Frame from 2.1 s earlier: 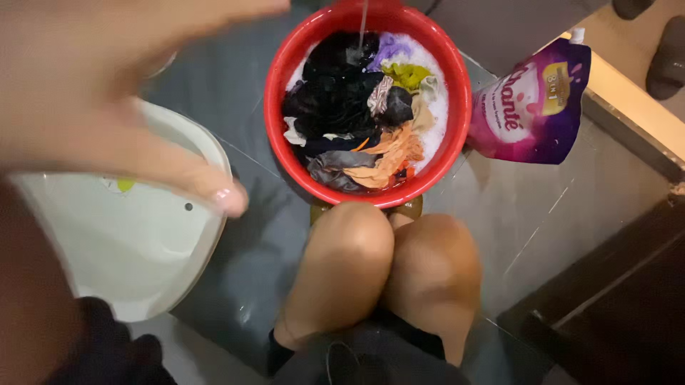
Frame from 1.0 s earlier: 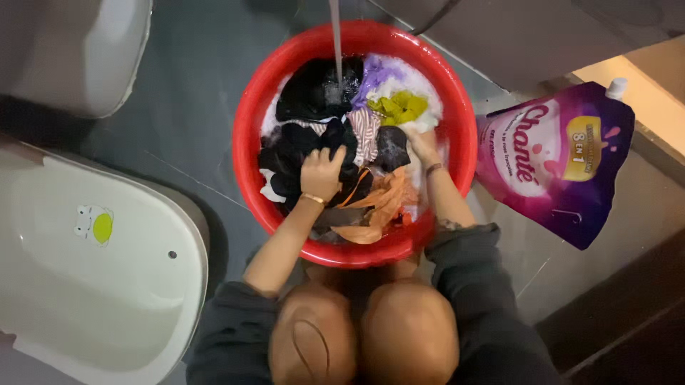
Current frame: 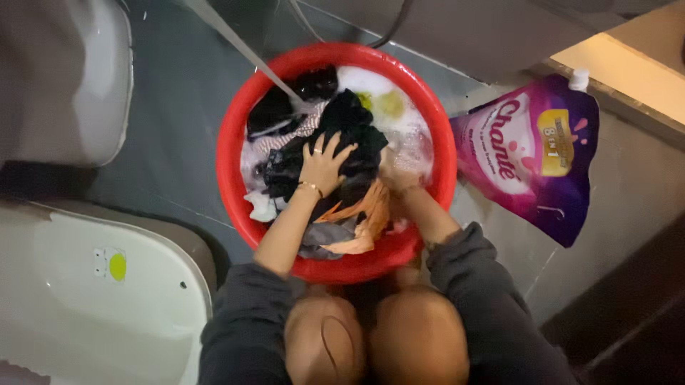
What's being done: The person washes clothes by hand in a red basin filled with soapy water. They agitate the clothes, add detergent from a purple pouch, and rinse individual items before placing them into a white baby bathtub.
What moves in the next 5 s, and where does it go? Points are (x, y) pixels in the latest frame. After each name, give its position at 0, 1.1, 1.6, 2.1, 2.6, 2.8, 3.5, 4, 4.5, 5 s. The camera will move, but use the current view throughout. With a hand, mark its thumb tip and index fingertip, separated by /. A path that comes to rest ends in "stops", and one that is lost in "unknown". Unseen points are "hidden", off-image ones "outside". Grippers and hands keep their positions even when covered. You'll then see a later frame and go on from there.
yellow-green garment: (383, 104) (354, 161) (351, 113) stops
orange garment: (366, 217) (366, 217) (366, 217) (366, 217) (366, 217) (366, 217) (366, 217) (376, 198) (365, 209) (365, 209)
beige garment: (398, 189) (398, 189) (385, 176) (371, 162) (384, 161) (370, 161) (363, 155) (325, 163) (356, 150) (357, 146)
black garment: (337, 144) (293, 183) (299, 165) (298, 156) (300, 186) (314, 185) (302, 190) (280, 184) (305, 175) (305, 183)
black garment with pale trim: (284, 104) (284, 104) (284, 104) (284, 104) (284, 104) (284, 104) (284, 104) (284, 104) (276, 115) (275, 132)
left hand: (345, 182)/(354, 152) (343, 223)/(335, 186) (336, 146)/(322, 144) (323, 165)/(309, 141) (326, 215)/(312, 192) (312, 183)/(303, 178) (310, 203)/(290, 176) (303, 192)/(284, 183) (292, 143)/(271, 113) (305, 173)/(297, 162)
right hand: (381, 174)/(391, 163) (357, 212)/(365, 200) (360, 138)/(368, 137) (366, 143)/(389, 119) (334, 194)/(320, 175) (365, 164)/(371, 151) (374, 158)/(375, 157) (305, 201)/(331, 196) (379, 141)/(383, 161) (366, 126)/(385, 119)

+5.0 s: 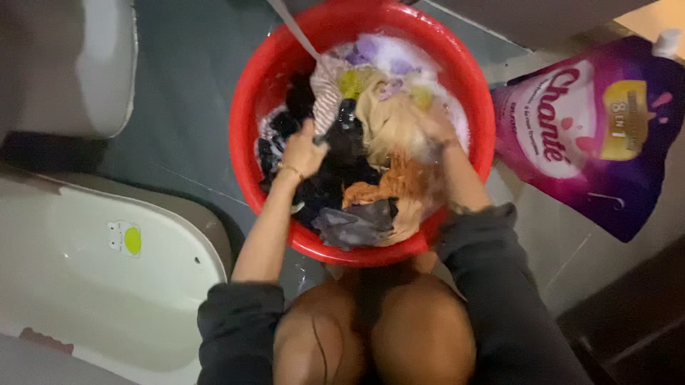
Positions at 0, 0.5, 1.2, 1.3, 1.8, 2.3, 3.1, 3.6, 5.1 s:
red and white striped garment: (325, 96) (362, 125) (362, 71) (362, 71) (362, 71) (362, 71) (353, 98) (347, 109) (324, 132)
purple garment: (366, 51) (366, 51) (366, 51) (366, 51) (366, 51) (366, 51) (372, 136) (403, 153) (405, 171)
yellow-green garment: (359, 83) (387, 132) (388, 81) stops
orange garment: (391, 190) (391, 190) (391, 190) (391, 190) (391, 190) (391, 190) (391, 190) (391, 190) (408, 181)
gray garment: (353, 225) (353, 225) (353, 225) (353, 225) (353, 225) (365, 180) (359, 226) (359, 226) (376, 190)
beige garment: (390, 120) (385, 158) (397, 122) (401, 122) (394, 156) stops
black garment: (326, 160) (332, 148) (351, 155) (355, 143) (346, 164) (310, 170) stops
left hand: (325, 149)/(317, 136) (356, 221)/(346, 201) (352, 123)/(326, 105) (335, 116)/(312, 109) (366, 209)/(362, 174) (362, 125)/(355, 131) (330, 139)/(322, 126) (351, 140)/(337, 113) (320, 146)/(314, 127)
right hand: (395, 97)/(415, 90) (395, 205)/(413, 183) (413, 138)/(421, 145) (422, 133)/(424, 137) (378, 170)/(388, 155) (388, 114)/(391, 117) (347, 209)/(361, 198) (405, 185)/(408, 189) (401, 159)/(408, 167)

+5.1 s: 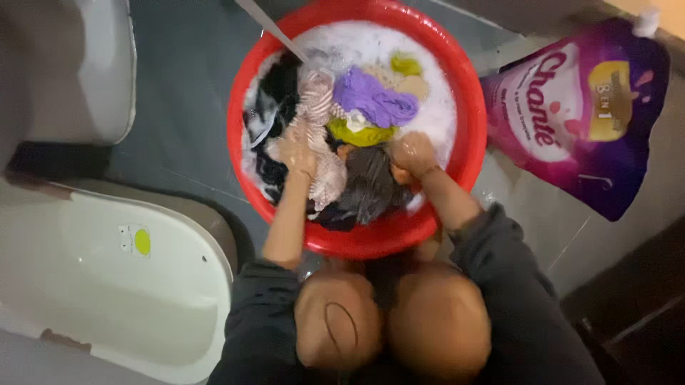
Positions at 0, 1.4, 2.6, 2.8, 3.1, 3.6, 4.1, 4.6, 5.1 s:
red and white striped garment: (315, 128) (350, 43) stops
purple garment: (375, 96) (375, 96) (375, 96) (375, 96) (375, 96) (375, 96) (375, 96) (377, 177) (375, 146)
orange garment: (400, 171) (377, 213) stops
gray garment: (370, 182) (344, 182) (381, 106) (365, 105) (366, 90) (382, 101) (382, 101) (382, 101) (399, 103)
black garment: (276, 166) (276, 166) (343, 90) (336, 84) (348, 67) (338, 103) (340, 66) (324, 115) (329, 78)
left hand: (313, 142)/(307, 124) (307, 184)/(310, 164) (356, 145)/(336, 99) (343, 134)/(329, 97) (339, 86)/(326, 81) (341, 148)/(335, 127) (350, 109)/(344, 95) (352, 163)/(339, 146) (348, 118)/(338, 132)
right hand: (394, 150)/(400, 158) (373, 151)/(385, 107) (371, 118)/(373, 84) (371, 97)/(380, 92) (376, 106)/(381, 98) (366, 171)/(362, 144) (382, 89)/(385, 90) (367, 186)/(374, 149) (354, 110)/(364, 112)

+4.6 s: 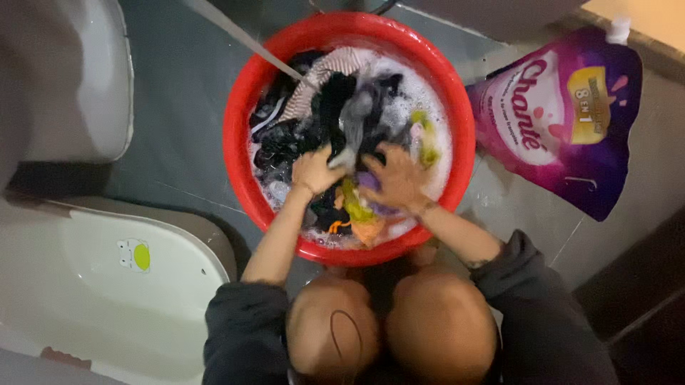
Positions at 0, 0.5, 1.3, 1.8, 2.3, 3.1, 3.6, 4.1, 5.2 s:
purple garment: (369, 186) (367, 156) (367, 156) (372, 157) (378, 159) (389, 171) stops
gray garment: (366, 112) (390, 113) (384, 91) stops
black garment: (316, 128) (319, 95) (307, 108) (321, 122) (309, 140) (315, 143) (315, 143) (314, 142) (328, 164)
left hand: (345, 173)/(332, 156) (340, 129)/(331, 143) (333, 140)/(309, 107) (318, 122)/(307, 108) (372, 184)/(360, 149) (371, 191)/(363, 158) (387, 198)/(394, 174) (341, 183)/(327, 153) (344, 229)/(331, 179)
right hand: (360, 195)/(365, 159) (346, 121)/(356, 122) (326, 109)/(339, 104) (349, 173)/(345, 141) (376, 175)/(380, 150) (412, 205)/(423, 197) (418, 199)/(427, 201) (397, 183)/(407, 163) (393, 206)/(400, 195)

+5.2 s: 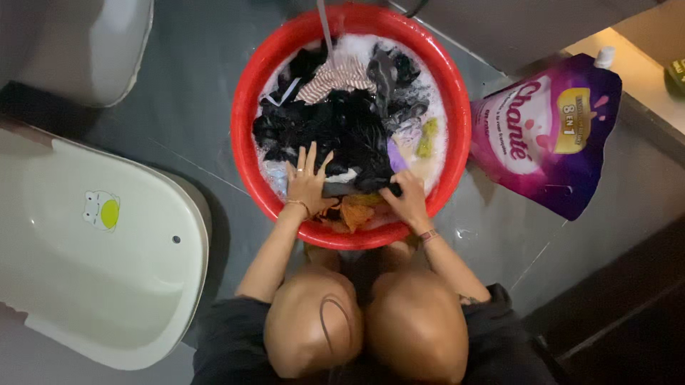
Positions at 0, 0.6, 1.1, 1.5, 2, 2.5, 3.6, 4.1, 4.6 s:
purple garment: (397, 157) (397, 157) (397, 157) (397, 157) (397, 157) (397, 157) (365, 128) (367, 136) (367, 136)
yellow-green garment: (364, 199) (364, 199) (395, 161) (358, 161) (358, 161) (358, 161) (342, 115) (343, 100) (336, 142)
gray garment: (394, 83) (394, 83) (369, 133) (396, 78) (417, 93) stops
black garment: (337, 134) (331, 116) (331, 116) (329, 90) (343, 87) (337, 91) (316, 80) (316, 80) (354, 120)
left hand: (335, 208)/(333, 157) (335, 203)/(325, 149) (341, 198)/(334, 142) (359, 157)/(352, 125) (363, 136)/(357, 107) (355, 148)/(353, 114) (342, 127)/(336, 126) (350, 113)/(335, 112) (356, 96)/(346, 76)
right hand: (384, 196)/(393, 187) (395, 130)/(410, 118) (351, 194)/(371, 197) (368, 125)/(381, 129) (398, 90)/(400, 77) (404, 110)/(408, 108) (375, 98)/(384, 102) (353, 105)/(364, 88) (360, 164)/(366, 165)

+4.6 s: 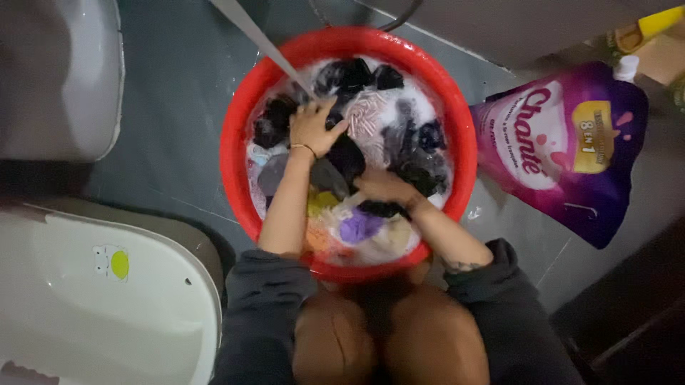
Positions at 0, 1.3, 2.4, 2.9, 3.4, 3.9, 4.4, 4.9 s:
red and white striped garment: (367, 120) (367, 120) (367, 120) (367, 120) (355, 135) (367, 131) (379, 113) (354, 129)
yellow-green garment: (323, 200) (323, 200) (321, 179) (325, 183) (326, 188) (327, 192) (329, 197) hidden
black garment: (348, 155) (329, 127) (336, 133) (336, 133) (327, 168) (357, 180) (369, 170) (336, 181)
left hand: (347, 128)/(333, 106) (314, 146)/(305, 138) (289, 173)/(291, 153) (332, 208)/(319, 214) (316, 182)/(303, 161) (355, 134)/(343, 119) (343, 140)/(328, 132) (347, 200)/(335, 190)
right hand: (360, 196)/(366, 194) (348, 136)/(367, 118) (333, 212)/(324, 185) (386, 121)/(412, 94) (344, 201)/(356, 201) (363, 162)/(378, 160) (386, 117)/(398, 113) (344, 141)/(356, 114)

